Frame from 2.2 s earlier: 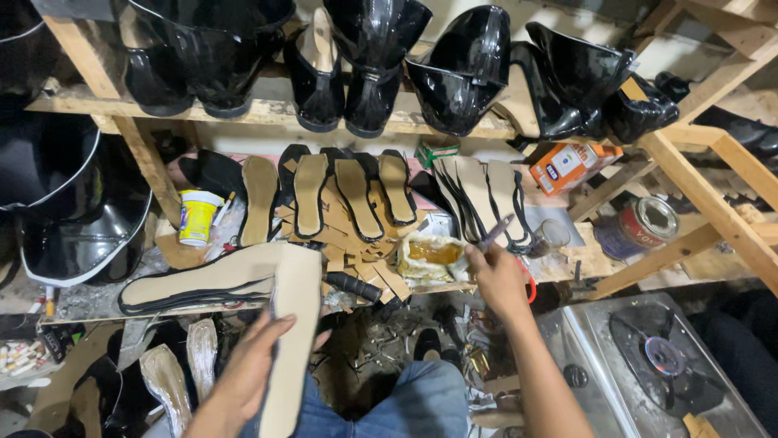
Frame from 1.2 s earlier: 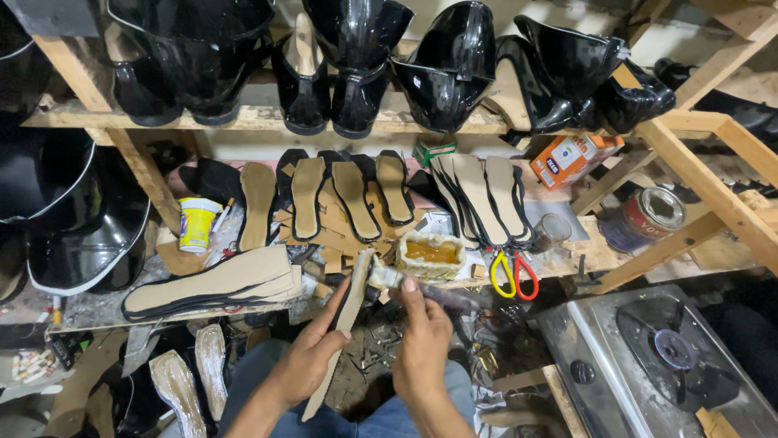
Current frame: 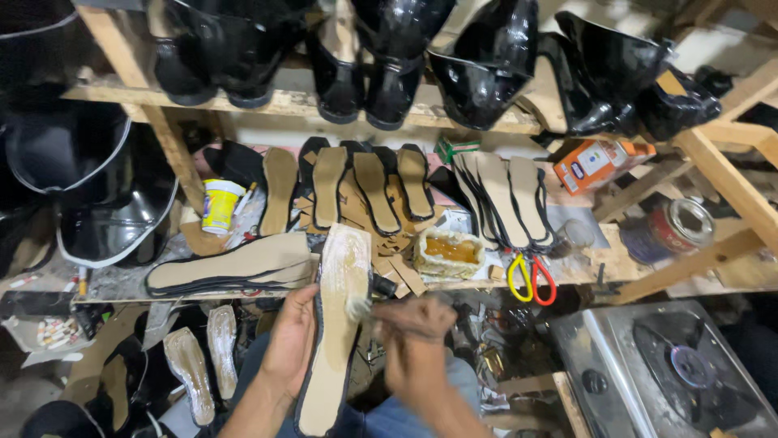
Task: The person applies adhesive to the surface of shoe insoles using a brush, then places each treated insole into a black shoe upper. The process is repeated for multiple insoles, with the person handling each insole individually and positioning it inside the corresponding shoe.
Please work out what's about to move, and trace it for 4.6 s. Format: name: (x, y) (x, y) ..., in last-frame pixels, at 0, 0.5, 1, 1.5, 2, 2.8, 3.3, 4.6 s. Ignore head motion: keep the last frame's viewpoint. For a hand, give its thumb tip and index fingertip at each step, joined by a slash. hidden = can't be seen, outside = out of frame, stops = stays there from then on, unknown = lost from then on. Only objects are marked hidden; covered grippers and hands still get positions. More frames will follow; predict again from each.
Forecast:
glue brush: (391, 318) (390, 271) (358, 385) (372, 358) (365, 404) (356, 311) (368, 305) (394, 331)
beige insole with black edging: (334, 328) (339, 333) (313, 301) (297, 283) (279, 276) (318, 329) (331, 330) (300, 313)
left hand: (314, 286)/(353, 280) (324, 287)/(358, 282) (283, 261)/(310, 246) (264, 248)/(281, 216) (252, 249)/(246, 204) (287, 289)/(322, 260) (298, 287)/(328, 254) (280, 301)/(267, 270)
right hand: (384, 324)/(375, 312) (380, 287)/(374, 276) (355, 395)/(337, 380) (363, 366)/(350, 345) (346, 409)/(338, 391) (357, 326)/(334, 313) (365, 322)/(348, 300) (370, 378)/(387, 317)

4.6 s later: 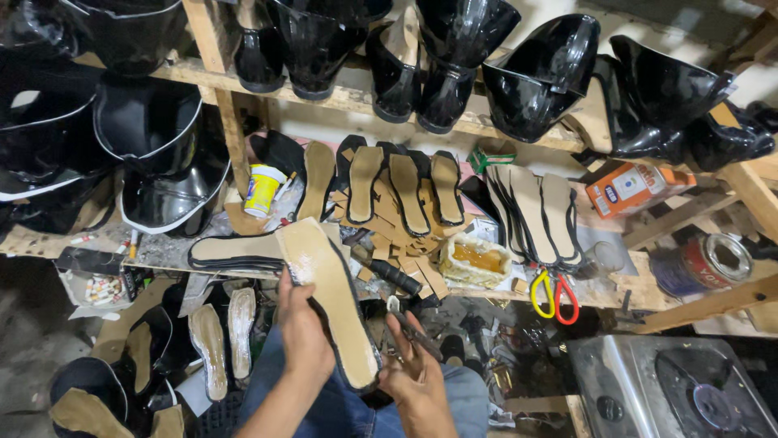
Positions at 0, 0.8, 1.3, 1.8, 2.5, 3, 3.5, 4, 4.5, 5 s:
glue brush: (415, 332) (394, 209) (321, 184) (494, 243) (491, 244) (529, 264) (459, 290) (467, 282) (429, 295) (447, 283)
beige insole with black edging: (329, 302) (335, 190) (269, 165) stops
beige insole with black edging: (249, 248) (249, 248) (249, 248) (255, 243) (308, 322) (355, 321) (375, 315) (383, 327) (383, 332) (380, 326)
left hand: (310, 288)/(299, 258) (276, 259)/(258, 225) (238, 204)/(267, 197) (272, 270)/(268, 229) (307, 323)/(310, 304) (348, 320)/(351, 284) (365, 322)/(364, 265) (371, 342)/(388, 287) (361, 314)/(386, 283) (347, 300)/(375, 275)
right hand: (388, 375)/(408, 318) (374, 235)/(393, 195) (298, 183)/(310, 173) (473, 248)/(478, 235) (478, 254)/(488, 254) (512, 266)/(503, 287) (449, 285)/(443, 292) (457, 279)/(433, 281) (421, 303)/(414, 290) (431, 295)/(428, 280)

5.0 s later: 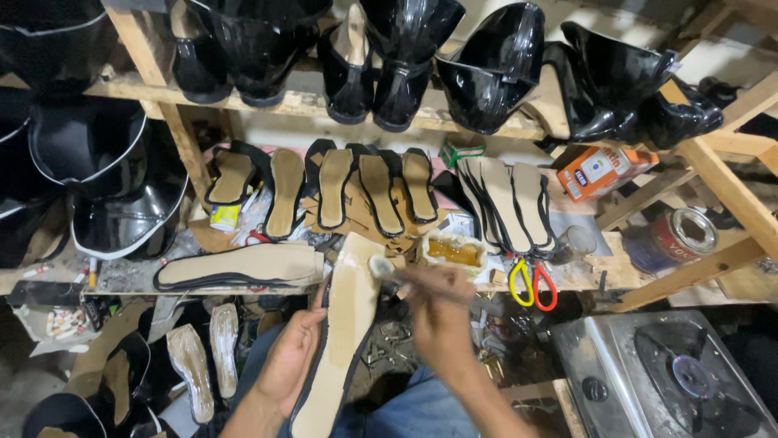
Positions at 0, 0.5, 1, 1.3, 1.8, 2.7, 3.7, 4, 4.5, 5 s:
glue brush: (421, 281) (411, 260) (402, 248) (371, 298) (361, 352) (357, 392) (388, 272) (356, 381) (436, 331) (524, 232)
beige insole with black edging: (340, 335) (345, 332) (352, 338) (335, 331) (308, 295) (275, 272) (336, 332) (275, 306) (346, 285) (477, 194)
left hand: (319, 308)/(349, 279) (324, 309)/(351, 276) (330, 308)/(358, 285) (309, 296)/(343, 285) (280, 276)/(287, 244) (259, 262)/(241, 217) (313, 328)/(326, 289) (254, 290)/(249, 257) (335, 282)/(307, 260) (295, 287)/(301, 269)
right hand: (406, 295)/(401, 280) (402, 272)/(397, 261) (394, 262)/(393, 254) (361, 312)/(357, 301) (365, 359)/(349, 341) (364, 391)/(347, 370) (393, 286)/(376, 267) (350, 388)/(346, 364) (405, 363)/(429, 313) (492, 249)/(531, 218)

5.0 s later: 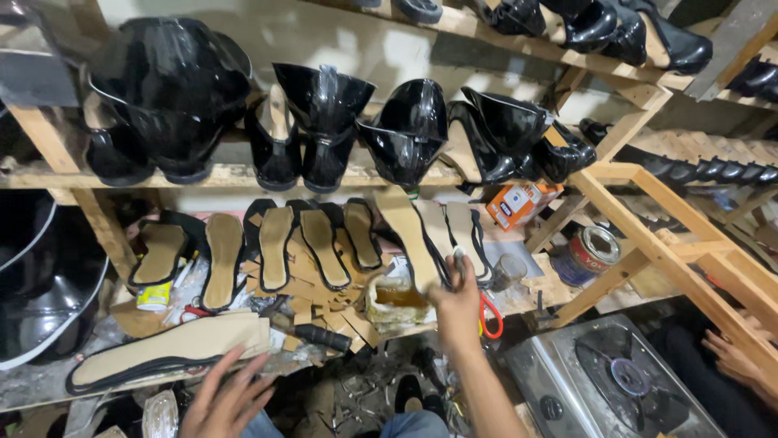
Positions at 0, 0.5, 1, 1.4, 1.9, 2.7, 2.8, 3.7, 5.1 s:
glue brush: (458, 268) (418, 228) (465, 239) (414, 281) (459, 277) (360, 351) (387, 338) (356, 338) (308, 398)
beige insole with black edging: (411, 238) (397, 221) (389, 227) stops
beige insole with black edging: (168, 349) (168, 349) (168, 349) (177, 349) (207, 389) (283, 391) (288, 394) (286, 405) (266, 408)
left hand: (237, 359)/(244, 338) (162, 366)/(154, 348) (182, 357)/(169, 321) (188, 357)/(179, 314) (198, 391)/(208, 368) (293, 394)/(293, 333) (298, 399)/(295, 330) (280, 363)/(323, 356) (252, 368)/(283, 352)
right hand: (432, 288)/(463, 254) (399, 249)/(435, 221) (439, 248)/(437, 251) (407, 292)/(418, 290) (440, 285)/(442, 301) (351, 355)/(350, 346) (372, 341)/(367, 338) (343, 350)/(338, 342) (301, 416)/(297, 403)

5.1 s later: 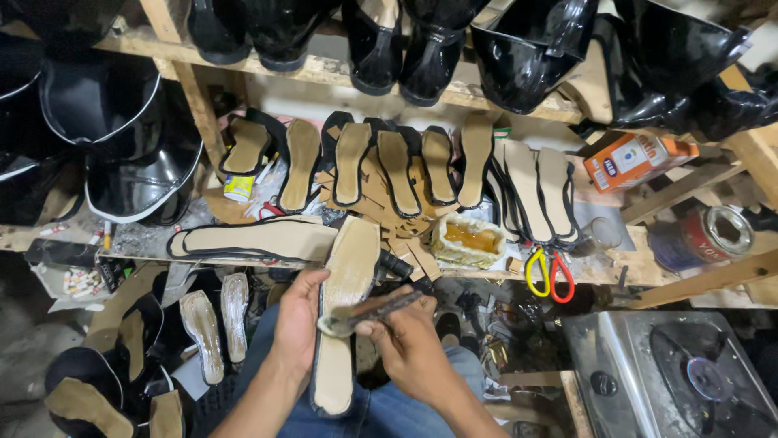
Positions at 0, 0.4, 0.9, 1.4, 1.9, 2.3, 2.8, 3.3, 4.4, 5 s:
glue brush: (372, 313) (381, 370) (380, 365) (370, 365) (402, 289) (391, 266) (369, 389) (411, 305) (420, 279) (531, 251)
beige insole with black edging: (343, 314) (311, 278) (302, 264) (294, 256) (340, 296) (351, 313) (300, 286) (335, 279) (364, 243) (477, 201)
left hand: (321, 272)/(350, 265) (277, 242)/(296, 218) (267, 229)/(290, 208) (259, 232)/(253, 184) (317, 276)/(333, 233) (327, 284)/(357, 260) (265, 259)/(276, 230) (310, 264)/(304, 228) (350, 290)/(354, 269) (305, 280)/(319, 260)
right hand: (363, 327)/(361, 315) (378, 376)/(370, 362) (371, 366)/(356, 344) (364, 376)/(353, 356) (393, 301)/(391, 289) (389, 279)/(376, 257) (370, 394)/(356, 381) (381, 357)/(412, 297) (401, 330)/(439, 275) (499, 279)/(539, 252)

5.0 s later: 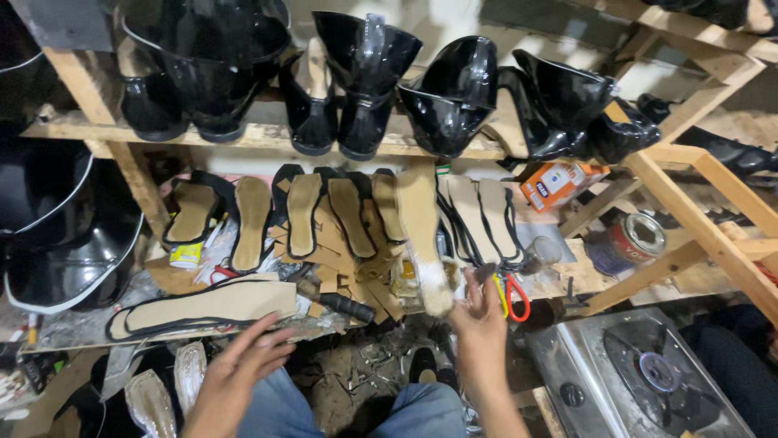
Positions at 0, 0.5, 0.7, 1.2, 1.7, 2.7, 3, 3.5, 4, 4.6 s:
glue brush: (479, 277) (499, 186) (495, 194) (469, 222) (438, 259) (493, 282) (420, 302) (416, 312) (404, 300) (332, 399)
beige insole with black edging: (423, 237) (463, 193) stops
beige insole with black edging: (213, 304) (213, 304) (213, 304) (213, 304) (205, 311) (261, 345) (315, 359) (321, 371) (317, 390) (286, 381)
left hand: (262, 340)/(275, 316) (191, 372)/(195, 357) (190, 365)/(192, 351) (214, 314)/(199, 282) (222, 314)/(216, 269) (275, 318)/(298, 301) (321, 356)/(328, 323) (321, 379)/(322, 314) (332, 396)/(340, 333) (272, 351)/(312, 340)
right hand: (454, 309)/(486, 277) (473, 208)/(505, 188) (472, 209)/(517, 183) (450, 240)/(448, 238) (433, 268)/(437, 260) (478, 279)/(469, 292) (410, 310)/(403, 294) (408, 315)/(396, 321) (394, 308)/(385, 302) (326, 413)/(316, 407)

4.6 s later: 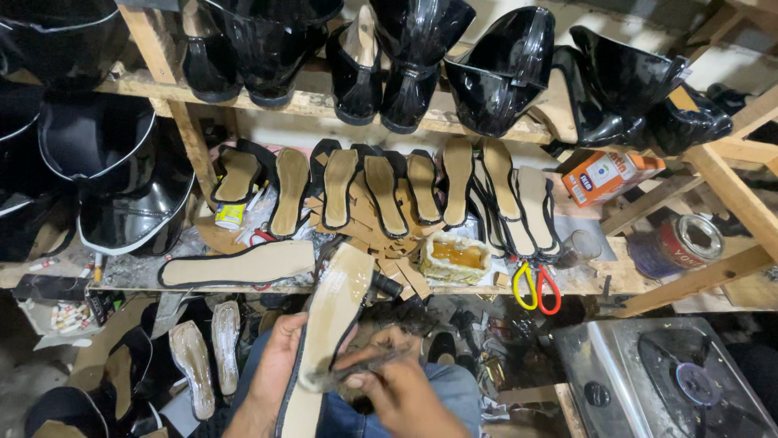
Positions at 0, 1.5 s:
glue brush: (359, 367) (361, 346)
right hand: (352, 380)/(344, 373) (357, 360)/(344, 352)

